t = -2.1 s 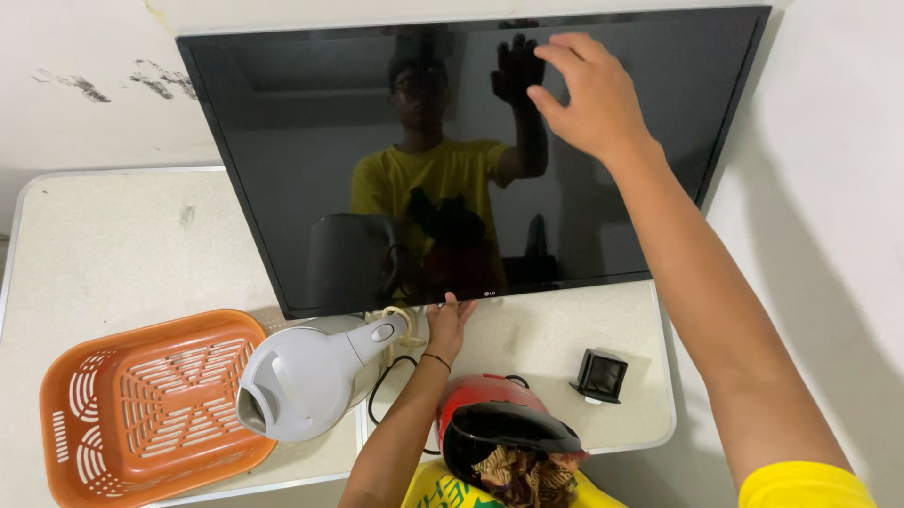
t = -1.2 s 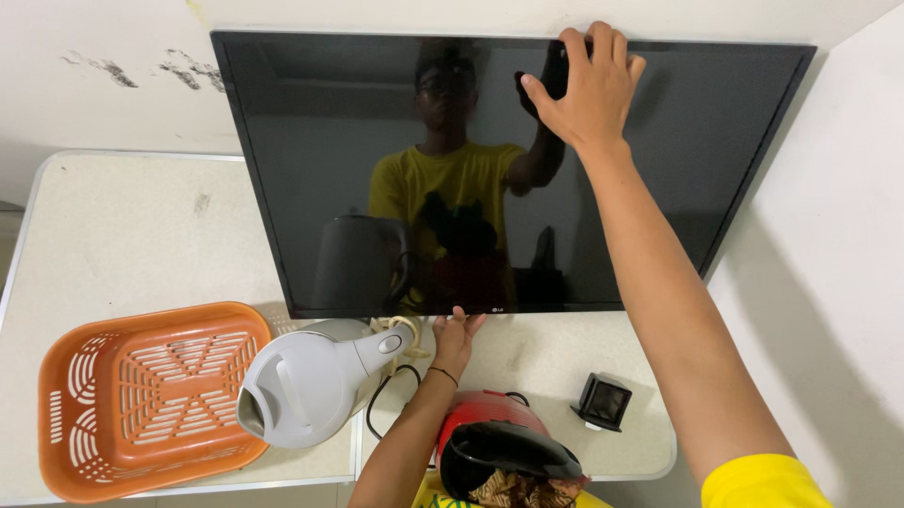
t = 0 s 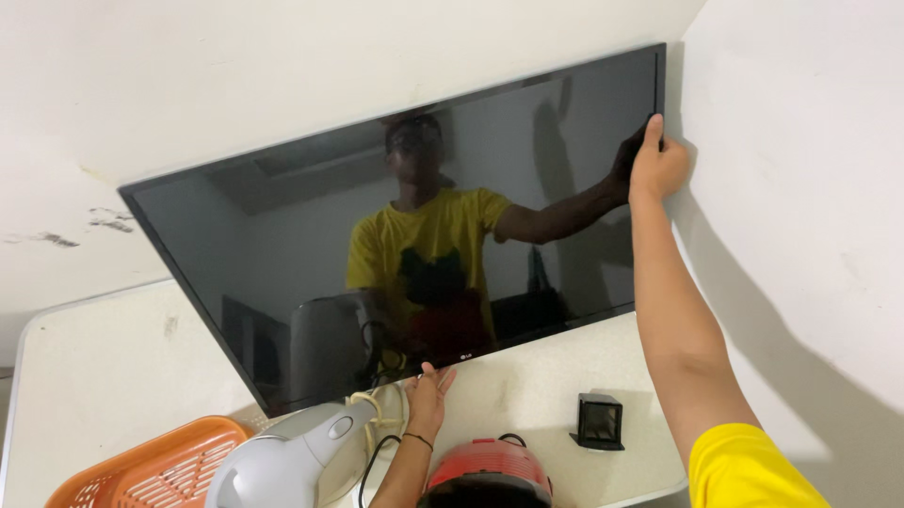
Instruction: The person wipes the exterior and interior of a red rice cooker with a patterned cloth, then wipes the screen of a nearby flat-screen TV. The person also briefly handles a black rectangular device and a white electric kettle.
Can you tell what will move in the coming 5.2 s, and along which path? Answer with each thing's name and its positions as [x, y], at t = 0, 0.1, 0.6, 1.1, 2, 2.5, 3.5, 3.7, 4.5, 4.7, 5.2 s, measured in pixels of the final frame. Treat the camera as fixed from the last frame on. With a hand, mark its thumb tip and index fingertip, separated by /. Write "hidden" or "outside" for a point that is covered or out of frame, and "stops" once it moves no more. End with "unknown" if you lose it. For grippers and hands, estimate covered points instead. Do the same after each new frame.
black flat-screen TV: [431, 240] [432, 241] [440, 257] [438, 234] [433, 221] [435, 227] [427, 224] [426, 219] [412, 231] stops
red cooker with black lid: [487, 477] [487, 477] [487, 477] [487, 477] [487, 477] [487, 477] [487, 477] [487, 477] outside stops
left hand: [430, 357]/[436, 367] [429, 357]/[427, 369] [431, 331]/[437, 337] [421, 311]/[425, 316] [418, 294]/[432, 301] [425, 285]/[433, 296] [426, 284]/[427, 301] [428, 287]/[410, 309] outside/[511, 506] outside outside
right hand: [658, 118]/[648, 161] [666, 121]/[655, 164] [723, 152]/[701, 186] [711, 172]/[680, 190] [682, 165]/[697, 165] [654, 178]/[670, 169] [650, 222]/[681, 190] [647, 251]/[667, 211] outside outside outside

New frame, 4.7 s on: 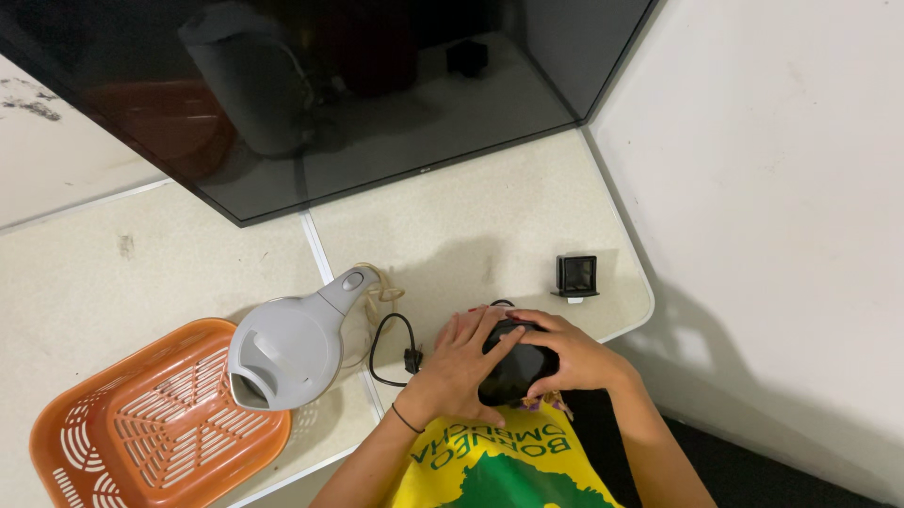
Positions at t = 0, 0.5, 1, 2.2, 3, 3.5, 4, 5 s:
red cooker with black lid: [508, 360] [509, 355] [512, 357] [489, 341] [485, 337] [490, 335] [493, 336] [499, 337]
brown patterned cloth: [548, 402] [548, 402] [548, 402] [510, 378] [511, 367] [517, 376] [514, 364] [509, 391]
left hand: [498, 429]/[520, 330] [500, 422]/[522, 346] [500, 428]/[523, 351] [459, 336]/[453, 314] [455, 334]/[453, 323] [457, 338]/[452, 322] [454, 339]/[455, 325] [451, 349]/[447, 320]
right hand: [531, 400]/[509, 337] [528, 402]/[532, 332] [528, 407]/[532, 337] [515, 383]/[514, 365] [516, 379]/[516, 368] [521, 392]/[521, 361] [517, 389]/[517, 360] [511, 405]/[513, 399]

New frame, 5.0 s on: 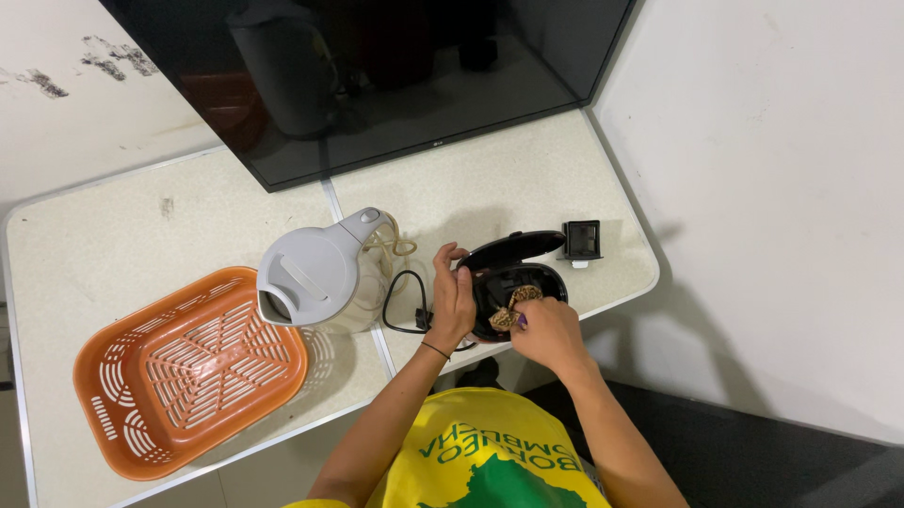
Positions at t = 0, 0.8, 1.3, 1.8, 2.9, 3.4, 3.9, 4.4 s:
brown patterned cloth: [514, 306] [503, 284] [477, 330] [471, 319] [528, 294] [515, 313] [512, 310] [540, 274]
left hand: [460, 267]/[456, 245] [511, 346]/[464, 272] [492, 323]/[467, 271] [489, 333]/[474, 275] [506, 347]/[474, 273] [496, 346]/[471, 273] [499, 348]/[474, 274] [442, 264]/[451, 246]
right hand: [517, 326]/[519, 322] [508, 313]/[512, 285] [492, 350]/[482, 332] [462, 349]/[490, 346] [536, 324]/[533, 292] [518, 362]/[493, 331] [515, 357]/[488, 329] [541, 290]/[552, 265]

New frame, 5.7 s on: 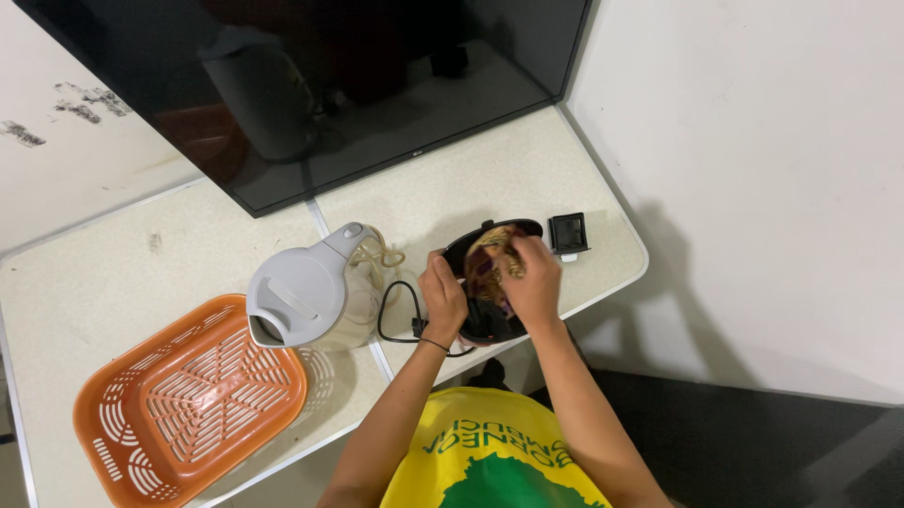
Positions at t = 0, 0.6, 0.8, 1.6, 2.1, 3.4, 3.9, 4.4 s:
red cooker with black lid: [490, 292] [499, 290] [494, 290] [517, 290] [513, 291] [509, 294] stops
brown patterned cloth: [493, 262] [476, 260] [515, 253] [639, 276] [492, 275] [487, 272] [521, 276] [551, 286]
left hand: [441, 255]/[454, 259] [440, 260]/[454, 256] [447, 258]/[459, 255] [481, 303]/[485, 282] [482, 314]/[483, 274] [491, 337]/[482, 270] stops
right hand: [500, 257]/[511, 240] [478, 255]/[489, 246] [529, 239]/[542, 233] [648, 282]/[660, 269] [495, 326]/[480, 291] [479, 318]/[472, 288] [507, 314]/[505, 286] [547, 301]/[560, 273]

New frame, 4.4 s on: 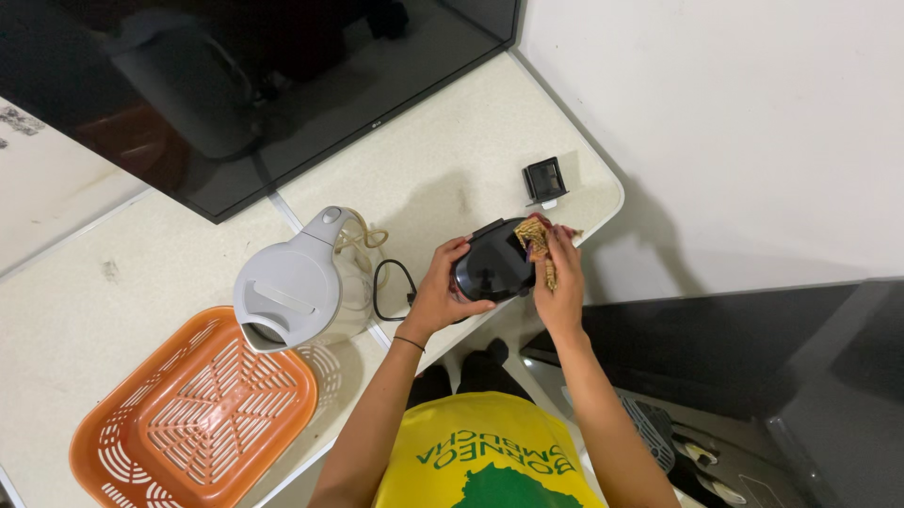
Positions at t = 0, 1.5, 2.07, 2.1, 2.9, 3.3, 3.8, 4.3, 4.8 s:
red cooker with black lid: [499, 264] [506, 257] [497, 265] [497, 266] [493, 277] [489, 270] [467, 283] [484, 297] [490, 298]
brown patterned cloth: [540, 243] [512, 270] [508, 278] [501, 279] [507, 260] [534, 252] [514, 261] [507, 249] [473, 248]
left hand: [493, 307]/[467, 245] [499, 292]/[489, 232] [490, 311]/[467, 247] [487, 310]/[466, 248] [513, 290]/[462, 226] [494, 313]/[450, 243] [497, 297]/[459, 242] [484, 292]/[475, 261] [451, 288]/[447, 273]
right hand: [538, 259]/[546, 228] [499, 318]/[493, 294] [493, 321]/[490, 298] [488, 326]/[481, 305] [506, 300]/[496, 271] [526, 278]/[531, 247] [501, 287]/[512, 252] [497, 274]/[494, 250] [470, 273]/[460, 252]

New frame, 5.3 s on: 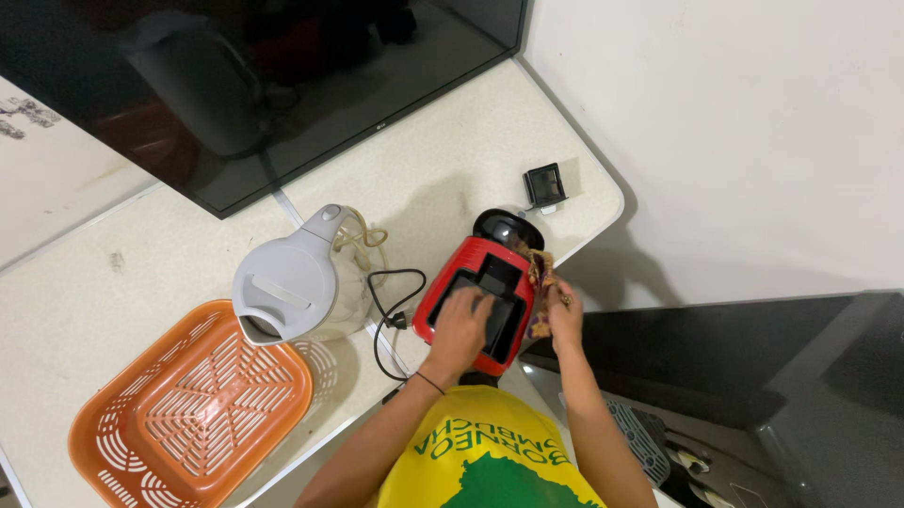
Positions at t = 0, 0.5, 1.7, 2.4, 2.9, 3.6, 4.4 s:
red cooker with black lid: [477, 299] [468, 295] [467, 284] [467, 276] [467, 275] [469, 262] [466, 265]
brown patterned cloth: [541, 285] [526, 284] [475, 231] [490, 232] [485, 235] [479, 258] [469, 252]
left hand: [487, 318]/[490, 296] [504, 356]/[496, 321] [486, 314]/[450, 265] [480, 312]/[446, 265] [478, 311]/[443, 265] [469, 319]/[436, 254] [477, 318]/[435, 264]
right hand: [551, 286]/[549, 276] [534, 292]/[537, 287] [498, 248]/[488, 225] [503, 266]/[495, 238] [503, 271]/[488, 240] [480, 312]/[479, 287] [476, 300]/[467, 270]

